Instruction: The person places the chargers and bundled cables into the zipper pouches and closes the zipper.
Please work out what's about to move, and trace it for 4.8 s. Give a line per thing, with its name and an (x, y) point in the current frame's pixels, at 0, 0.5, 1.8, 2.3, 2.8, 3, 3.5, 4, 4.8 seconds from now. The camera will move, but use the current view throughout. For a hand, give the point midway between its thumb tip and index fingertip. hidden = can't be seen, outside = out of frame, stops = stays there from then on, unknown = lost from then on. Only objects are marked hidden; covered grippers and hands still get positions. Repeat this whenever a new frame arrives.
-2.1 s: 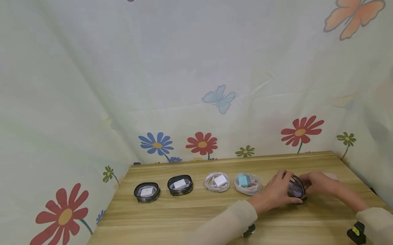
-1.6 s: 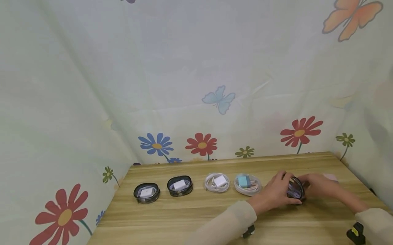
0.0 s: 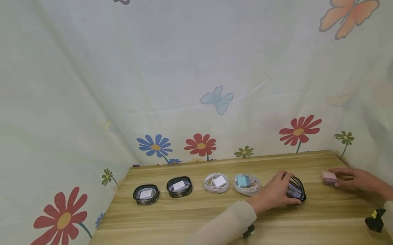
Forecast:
pink charger: (329, 178) (327, 178) (318, 174) (309, 173) (302, 177) (300, 179) (295, 186) (293, 189) (292, 190)
left hand: (291, 186) (291, 187) (292, 188) (292, 188) (292, 187) (292, 187) (291, 185) (291, 186) (283, 192)
right hand: (324, 174) (322, 175) (312, 171) (303, 171) (296, 175) (294, 177) (288, 179) (284, 183) (294, 176)

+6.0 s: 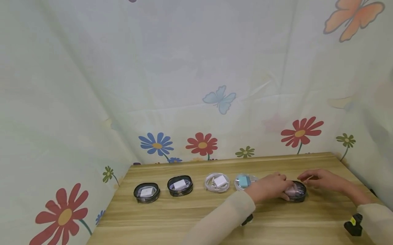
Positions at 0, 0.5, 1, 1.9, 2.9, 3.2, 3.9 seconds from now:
black-rimmed clear zipper pouch: (295, 191) (292, 191) (290, 190) (288, 194) (287, 192) stops
right hand: (294, 180) (294, 180) (294, 180) (291, 189) (288, 190) (287, 188) (293, 188)

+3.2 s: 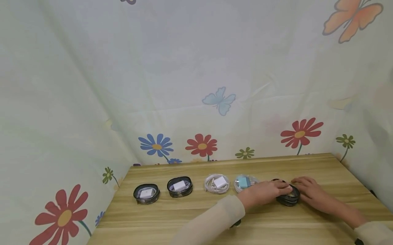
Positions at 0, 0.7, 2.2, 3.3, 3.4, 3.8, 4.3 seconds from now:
left hand: (279, 192) (280, 190) (288, 199) (284, 191) (284, 190) (284, 188) unknown
right hand: (287, 189) (293, 189) (290, 184) (297, 191) (296, 187) (296, 187) unknown

